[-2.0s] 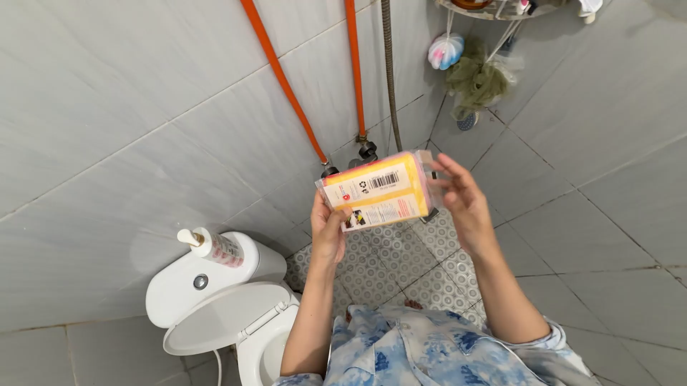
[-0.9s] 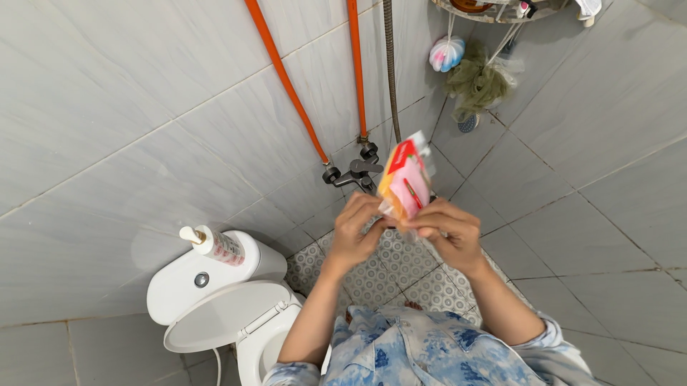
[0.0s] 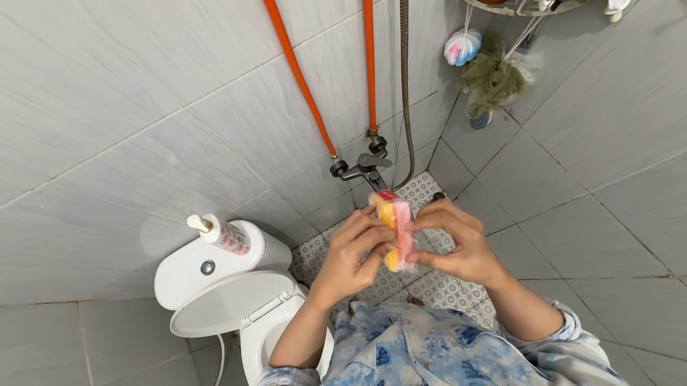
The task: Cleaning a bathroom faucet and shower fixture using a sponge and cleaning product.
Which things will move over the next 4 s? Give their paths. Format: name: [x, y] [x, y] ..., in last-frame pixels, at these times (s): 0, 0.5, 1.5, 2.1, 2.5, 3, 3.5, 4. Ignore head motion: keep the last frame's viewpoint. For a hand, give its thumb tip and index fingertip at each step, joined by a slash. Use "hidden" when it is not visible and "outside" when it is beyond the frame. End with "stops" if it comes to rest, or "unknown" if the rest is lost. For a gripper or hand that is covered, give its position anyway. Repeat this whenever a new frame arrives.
yellow sponge: [390, 228] [387, 234] [392, 312] [396, 301] [390, 297] [383, 266] [367, 205] [345, 204]
plastic pack with pink sponge: [396, 228] [394, 232] [397, 310] [402, 304] [401, 303] [365, 311] [217, 287] [186, 276]
left hand: [390, 244]/[394, 239] [386, 242]/[389, 235] [405, 289]/[403, 288] [392, 280]/[394, 281] [399, 320]/[401, 246] [362, 323]/[384, 264] [217, 285]/[193, 262] [208, 266]/[172, 248]
right hand: [410, 259]/[412, 226] [415, 240]/[410, 238] [422, 309]/[412, 304] [429, 303]/[410, 293] [411, 285]/[407, 277] [406, 244]/[404, 239] [386, 181]/[374, 184] [351, 188]/[344, 187]

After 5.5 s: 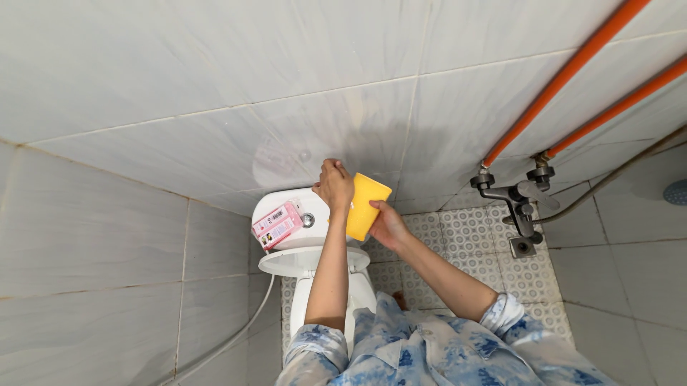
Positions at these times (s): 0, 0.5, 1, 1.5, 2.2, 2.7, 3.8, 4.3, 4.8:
yellow sponge: [366, 206] [370, 210] [501, 250] [538, 266] [542, 244] [592, 246] [550, 197] [564, 200] [573, 202]
left hand: [339, 163]/[337, 164] [346, 159]/[336, 164] [434, 194]/[426, 187] [587, 218]/[577, 210] [597, 203]/[586, 202] [583, 220]/[596, 201] [472, 253]/[451, 232] [464, 255]/[447, 232] [459, 256]/[444, 234]
right hand: [372, 200]/[362, 197] [385, 204]/[371, 200] [516, 260]/[512, 257] [554, 267]/[547, 259] [556, 244]/[551, 238] [608, 251]/[602, 242] [512, 215]/[545, 200] [538, 226]/[548, 191] [544, 222]/[561, 189]

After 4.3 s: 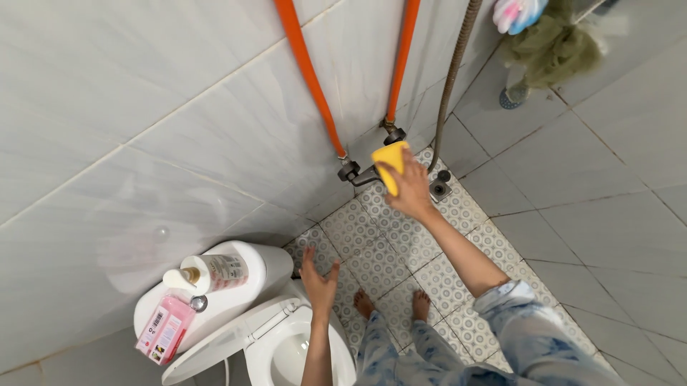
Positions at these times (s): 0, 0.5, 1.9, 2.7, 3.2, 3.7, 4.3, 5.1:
yellow sponge: [391, 165] [402, 161] [362, 180] [360, 191] [354, 164] [363, 185] [359, 181] [382, 199]
left hand: [337, 261]/[313, 247] [335, 263]/[314, 248] [329, 271]/[307, 253] [332, 276]/[312, 257] [326, 280]/[308, 262] [326, 280]/[307, 263] [329, 283]/[310, 266] [336, 286]/[319, 267]
right hand: [385, 199]/[373, 164] [391, 191]/[385, 155] [358, 203]/[351, 179] [364, 208]/[347, 193] [351, 186]/[344, 162] [361, 207]/[349, 185] [365, 196]/[347, 179] [384, 220]/[374, 199]

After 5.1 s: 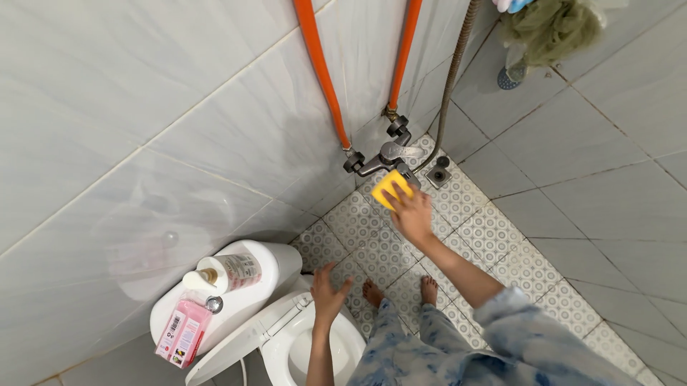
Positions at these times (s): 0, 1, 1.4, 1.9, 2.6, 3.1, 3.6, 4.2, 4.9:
yellow sponge: [393, 190] [429, 179] [410, 168] [440, 187] [397, 131] [389, 149] [385, 148] [381, 149] [402, 137]
left hand: [352, 280]/[333, 263] [353, 278]/[334, 262] [350, 281]/[332, 265] [347, 277]/[330, 258] [357, 274]/[335, 262] [365, 267]/[341, 259] [369, 267]/[345, 259] [370, 265]/[346, 257] [367, 270]/[345, 263]
right hand: [395, 211]/[384, 191] [430, 201]/[420, 185] [412, 194]/[404, 175] [463, 176]/[434, 173] [392, 150]/[387, 128] [394, 167]/[378, 162] [393, 160]/[379, 149] [394, 170]/[388, 159] [404, 134]/[389, 132]

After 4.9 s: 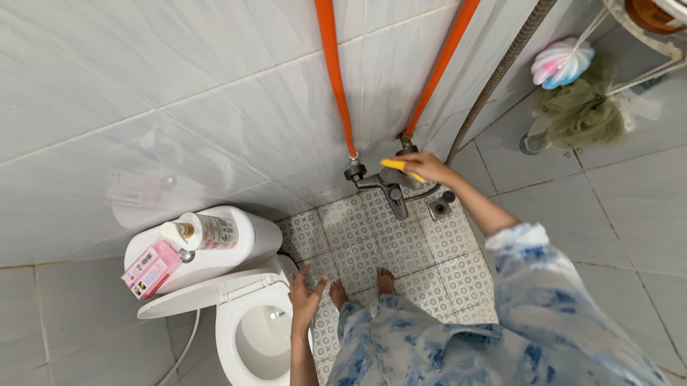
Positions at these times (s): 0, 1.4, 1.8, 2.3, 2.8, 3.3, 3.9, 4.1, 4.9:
yellow sponge: [401, 168] [412, 178] [413, 186] [409, 170] [418, 166] [415, 166] [401, 200] [419, 168] [408, 209]
left hand: [326, 278]/[310, 265] [328, 275]/[313, 262] [331, 269]/[317, 257] [334, 266]/[318, 253] [331, 270]/[316, 257] [334, 271]/[319, 259] stops
right hand: [404, 167]/[391, 160] [407, 196]/[406, 182] [419, 175]/[420, 164] [400, 187]/[404, 169] [414, 191]/[408, 170] [412, 192]/[404, 171] [407, 199]/[407, 193] [416, 191]/[413, 170] [409, 204]/[406, 193]

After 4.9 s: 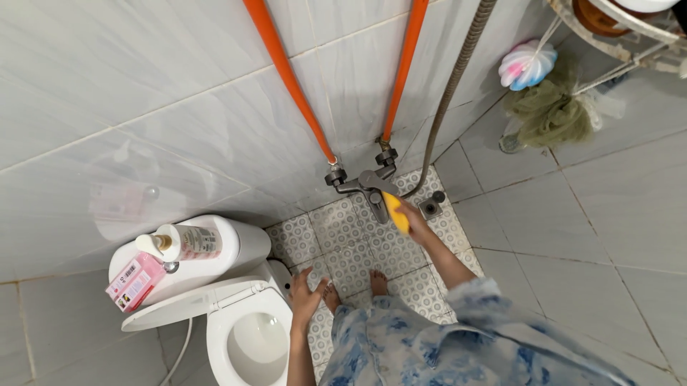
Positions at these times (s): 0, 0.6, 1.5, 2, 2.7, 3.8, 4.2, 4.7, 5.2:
yellow sponge: [396, 212] [393, 229] [385, 226] [353, 214] [338, 209] [320, 200] [318, 198] [316, 194] [320, 207]
left hand: [326, 279]/[311, 267] [327, 280]/[312, 267] [315, 288]/[305, 270] [312, 284]/[306, 265] [298, 266]/[295, 253] [314, 184]/[323, 170] stops
right hand: [396, 207]/[394, 197] [393, 235]/[389, 217] [372, 240]/[376, 221] [349, 234]/[344, 212] [337, 226]/[327, 209] [319, 200]/[330, 189] [317, 201]/[326, 189] [318, 200]/[328, 188] [322, 205]/[328, 195]

